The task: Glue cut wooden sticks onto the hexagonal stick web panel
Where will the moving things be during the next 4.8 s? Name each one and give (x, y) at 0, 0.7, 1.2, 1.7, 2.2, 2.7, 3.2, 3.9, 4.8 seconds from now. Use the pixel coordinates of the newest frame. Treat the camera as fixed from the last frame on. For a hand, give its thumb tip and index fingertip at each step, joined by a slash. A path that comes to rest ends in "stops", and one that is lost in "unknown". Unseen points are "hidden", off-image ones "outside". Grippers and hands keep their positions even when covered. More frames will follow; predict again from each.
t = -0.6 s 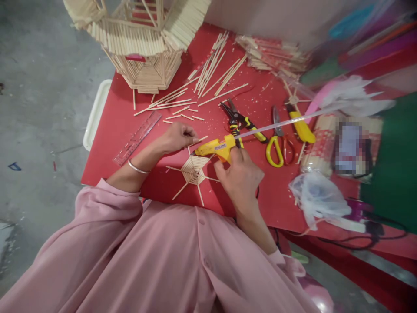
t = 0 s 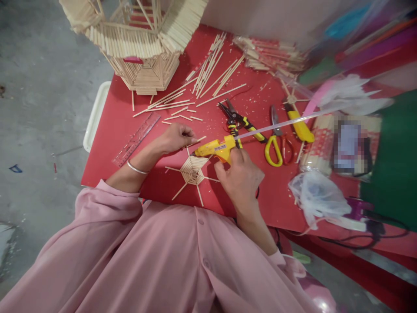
yellow hot glue gun: (220, 148) (239, 154) (251, 155) (255, 157) (266, 175) (264, 188) stops
short wooden stick: (198, 140) (201, 144) (202, 155) (202, 156) (201, 156) (201, 156) (199, 156) (193, 155) (198, 156)
left hand: (198, 142)/(192, 144) (197, 144)/(193, 147) (195, 150)/(198, 154) (195, 151)/(197, 155) (195, 151)/(196, 155) (195, 151)/(195, 155) (194, 149)/(195, 155) (181, 146)/(184, 149) (184, 148)/(187, 153)
right hand: (221, 160)/(226, 153) (234, 165)/(241, 158) (239, 167)/(245, 159) (238, 166)/(247, 162) (242, 181)/(249, 186) (223, 170)/(217, 160) (213, 162)/(207, 155) (202, 152)/(196, 154) (202, 153)/(195, 156)

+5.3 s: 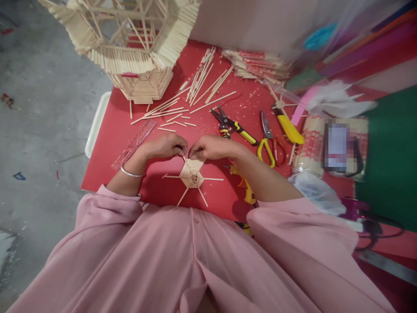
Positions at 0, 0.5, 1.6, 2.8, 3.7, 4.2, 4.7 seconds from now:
left hand: (179, 152)/(182, 156) (179, 152)/(183, 156) (179, 152)/(182, 156) (180, 152)/(182, 155) (179, 147)/(188, 149) (178, 118)/(181, 120) (165, 113)/(172, 114)
right hand: (197, 157)/(190, 159) (197, 157)/(190, 159) (196, 157)/(189, 158) (193, 155)/(191, 157) (194, 195)/(197, 196) (252, 193)/(255, 180) (242, 186)/(246, 179)

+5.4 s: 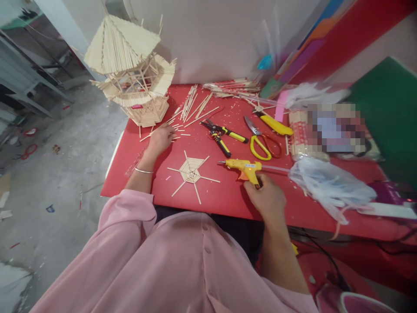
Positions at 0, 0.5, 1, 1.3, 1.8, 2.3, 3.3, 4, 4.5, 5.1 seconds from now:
yellow hot glue gun: (246, 169) (240, 166) (236, 161) (229, 157) (226, 159) (225, 160) (222, 161) stops
short cut wooden stick: hidden hidden hidden hidden (168, 151) (178, 152) (181, 164) (174, 158) (174, 158) hidden
short cut wooden stick: hidden hidden hidden hidden (173, 145) (173, 145) (173, 145) (173, 149) (181, 153) (179, 154)
left hand: (171, 134)/(173, 136) (165, 132)/(168, 133) (157, 138)/(161, 137) (158, 138)/(162, 141) (165, 153)/(166, 156) (174, 155)/(172, 159) (180, 165)/(177, 168) (169, 148)/(167, 150) (177, 154)/(175, 158) (183, 163)/(178, 165)
right hand: (247, 181)/(251, 177) (240, 178)/(244, 173) (234, 173)/(241, 168) (228, 169)/(234, 165) (226, 170)/(231, 165) (226, 171)/(230, 166) stops

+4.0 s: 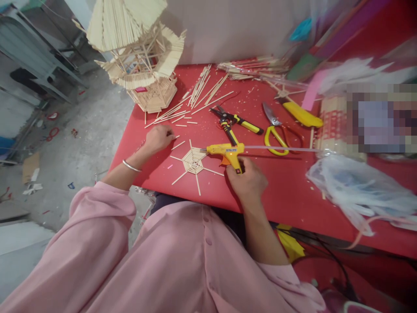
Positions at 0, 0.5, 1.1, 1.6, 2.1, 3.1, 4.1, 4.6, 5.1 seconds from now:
yellow hot glue gun: (229, 152) (228, 152) (228, 153) (226, 153) (231, 151) (243, 162) stops
short cut wooden stick: (176, 137) (184, 142) (182, 143) (180, 139) (174, 132) hidden hidden hidden hidden
long wooden stick: hidden hidden hidden hidden (171, 112) (177, 136) (138, 116) (139, 131) (179, 151)
left hand: (173, 136)/(171, 138) (181, 143)/(178, 147) (186, 152)/(181, 154) (179, 140)/(177, 140) (170, 115)/(173, 116) (169, 141)/(176, 141) (140, 125)/(141, 128) (135, 140)/(136, 139) (171, 156)/(174, 158)
right hand: (231, 165)/(234, 159) (230, 165)/(234, 159) (230, 166)/(234, 159) (230, 165)/(234, 159) (232, 164)/(235, 159) (230, 140)/(243, 125) (165, 131)/(173, 136) (216, 90)/(224, 65) unknown

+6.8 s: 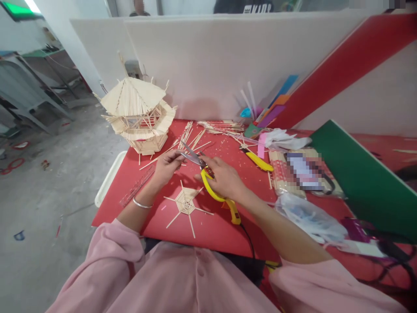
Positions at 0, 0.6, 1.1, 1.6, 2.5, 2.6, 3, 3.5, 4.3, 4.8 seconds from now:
scissors with yellow and red handles: (205, 170) (198, 159) (197, 161) (199, 162) (198, 165) (199, 166) (197, 167) (245, 167) (243, 173) (243, 173)
long wooden stick: (180, 156) (180, 153) (179, 156) (179, 154) (178, 154) (177, 154) (176, 155) (180, 158) (175, 194) (176, 194)
left hand: (187, 156)/(186, 158) (187, 153)/(185, 158) (185, 156)/(185, 160) (185, 153)/(185, 160) (184, 154)/(184, 161) (184, 154)/(184, 161) (184, 153)/(183, 161) (183, 159)/(188, 157) (169, 198)/(172, 201) (168, 198)/(171, 197)
right hand: (196, 174)/(198, 159) (192, 169)/(193, 159) (191, 171)/(193, 163) (193, 170)/(197, 161) (191, 171)/(195, 164) (192, 173)/(195, 161) (190, 173)/(194, 161) (240, 166)/(245, 163) (195, 205)/(198, 210) (194, 212)/(193, 211)

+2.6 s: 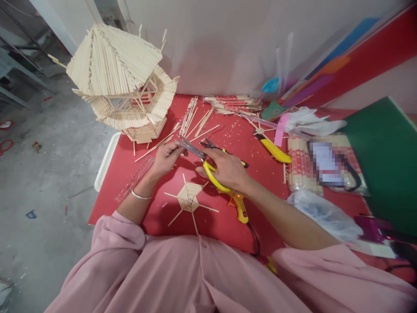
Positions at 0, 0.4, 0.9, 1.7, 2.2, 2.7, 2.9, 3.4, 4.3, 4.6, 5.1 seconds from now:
yellow hot glue gun: (239, 204) (239, 204) (239, 204) (239, 204) (239, 204) (239, 204) (239, 204) (239, 204) (237, 196) (245, 200) (218, 172)
scissors with yellow and red handles: (205, 163) (203, 163) (258, 157) (255, 165) stops
long wooden stick: (179, 146) (177, 147) (182, 150) (176, 189) (177, 188) (177, 188) (176, 186) (178, 188) (182, 183) stops
left hand: (187, 146)/(186, 154) (187, 146)/(186, 154) (186, 152)/(191, 149) (169, 193)/(173, 195) (168, 193)/(172, 191) (167, 194)/(173, 192) (166, 194)/(172, 193) (167, 194)/(173, 193) (171, 189)/(177, 188) stops
right hand: (196, 167)/(199, 151) (194, 168)/(198, 152) (251, 156)/(257, 151) (199, 202)/(201, 205) (197, 207)/(195, 205) (196, 207)/(196, 204) (196, 202)/(194, 200) (194, 196)/(193, 196) (241, 203)/(249, 201) (248, 214)/(251, 211) (230, 185)/(229, 181)

